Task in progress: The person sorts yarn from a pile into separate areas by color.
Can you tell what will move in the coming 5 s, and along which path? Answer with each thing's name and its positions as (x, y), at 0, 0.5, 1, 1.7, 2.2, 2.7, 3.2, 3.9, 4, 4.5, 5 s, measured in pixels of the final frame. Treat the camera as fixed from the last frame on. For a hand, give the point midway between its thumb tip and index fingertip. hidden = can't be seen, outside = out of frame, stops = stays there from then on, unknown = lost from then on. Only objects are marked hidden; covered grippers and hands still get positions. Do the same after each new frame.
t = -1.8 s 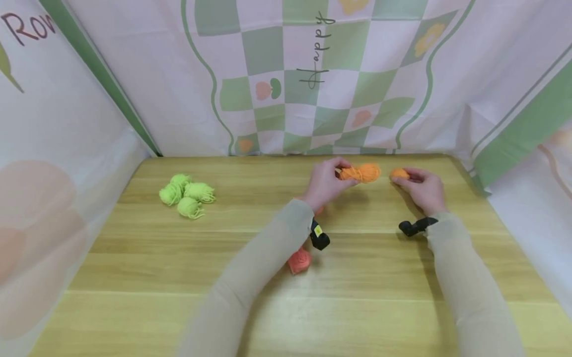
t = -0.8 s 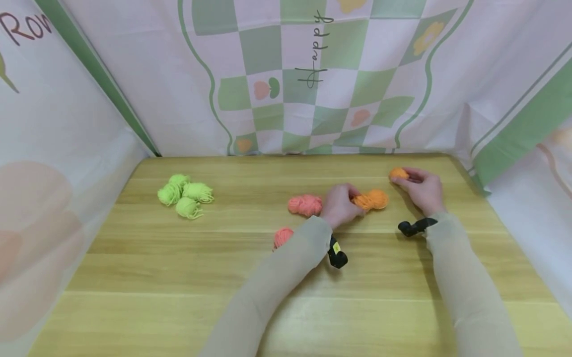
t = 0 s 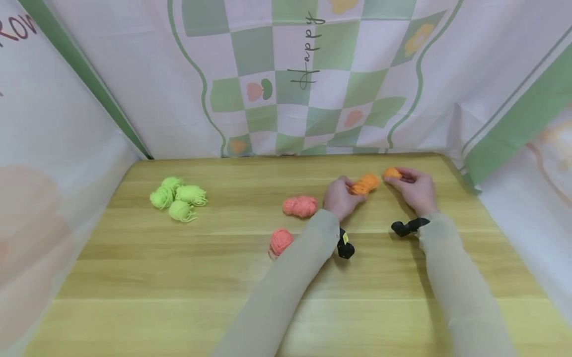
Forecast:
orange yarn skein: (365, 185) (374, 181) stops
left hand: (373, 192) (384, 190) (391, 195) (383, 177) (360, 166) (338, 163) (318, 172) (304, 191) (303, 193) (306, 198) (310, 202)
right hand: (403, 172) (404, 172) (405, 172) (412, 163) (412, 158) (400, 159) (381, 165) (345, 195) (341, 200) (321, 223) (307, 240)

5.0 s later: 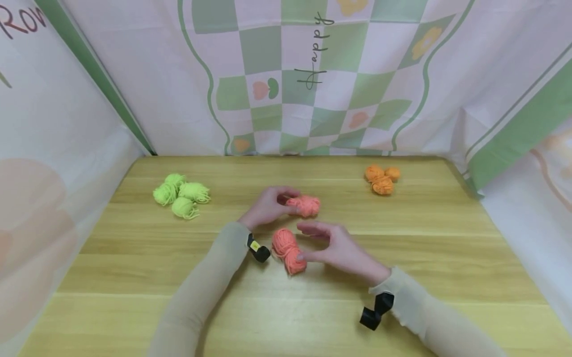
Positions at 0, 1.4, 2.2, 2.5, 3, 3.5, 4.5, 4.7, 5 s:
small coral pink yarn skein: (304, 206) (301, 205) (295, 195) (289, 191) (279, 187) (269, 181) (257, 174) stops
left hand: (313, 202) (311, 202) (304, 194) (299, 191) (289, 187) (279, 181) (267, 174) stops
right hand: (310, 240) (303, 250) stops

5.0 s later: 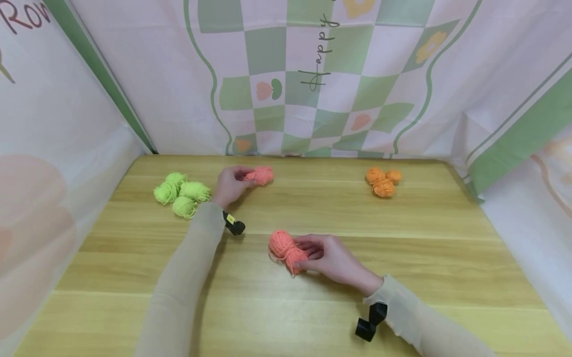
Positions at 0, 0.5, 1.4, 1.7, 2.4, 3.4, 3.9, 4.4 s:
large coral pink yarn skein: (288, 252) (286, 253) (286, 251) (287, 247) (286, 234) (280, 221) (277, 209) (274, 196)
right hand: (305, 253) (304, 256) (304, 254) (305, 250) (306, 238) (299, 225) (295, 212) (292, 199)

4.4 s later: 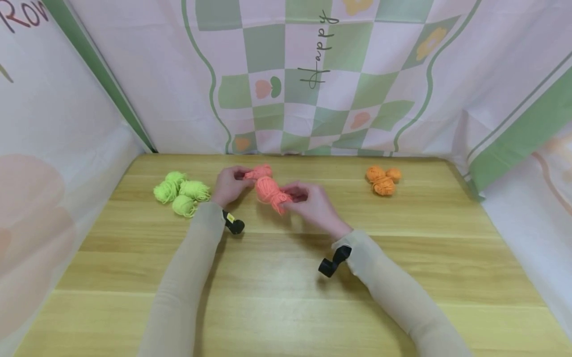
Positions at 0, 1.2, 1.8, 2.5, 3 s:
large coral pink yarn skein: (273, 194) (262, 182) (258, 182) (253, 188) (250, 185)
left hand: (266, 177) (261, 173) (258, 170) (257, 167) (254, 165)
right hand: (292, 198) (282, 183) (277, 184) (271, 188) (267, 185)

